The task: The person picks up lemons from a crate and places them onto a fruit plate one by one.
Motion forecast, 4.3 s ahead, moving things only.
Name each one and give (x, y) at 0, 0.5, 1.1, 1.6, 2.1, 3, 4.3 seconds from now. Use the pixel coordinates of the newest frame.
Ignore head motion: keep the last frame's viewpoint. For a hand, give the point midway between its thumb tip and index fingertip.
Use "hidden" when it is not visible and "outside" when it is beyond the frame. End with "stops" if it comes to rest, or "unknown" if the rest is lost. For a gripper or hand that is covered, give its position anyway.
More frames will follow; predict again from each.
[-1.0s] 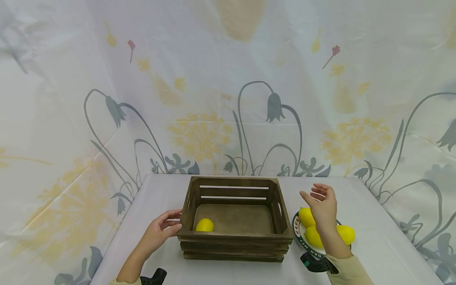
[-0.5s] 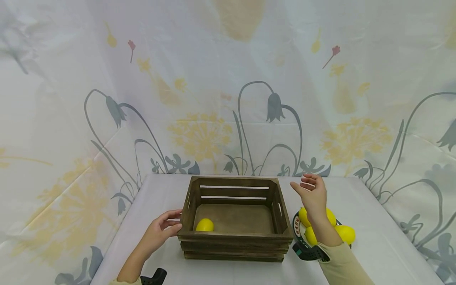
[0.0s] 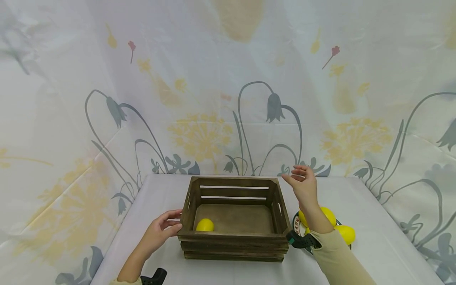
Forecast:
yellow lemon: (204, 226) (204, 226) (204, 226) (204, 226) (204, 226) (204, 226) (227, 223)
right hand: (290, 171) (275, 166) (257, 173) (243, 181) (231, 192) (218, 210) (224, 226)

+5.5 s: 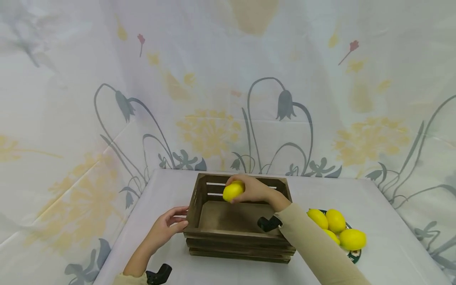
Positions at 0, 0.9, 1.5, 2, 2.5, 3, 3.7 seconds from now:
yellow lemon: (234, 191) (254, 174) (278, 183) (297, 193) (312, 203) (324, 215) (341, 233)
right hand: (230, 194) (250, 173) (273, 182) (292, 190) (308, 199) (319, 210) (337, 227)

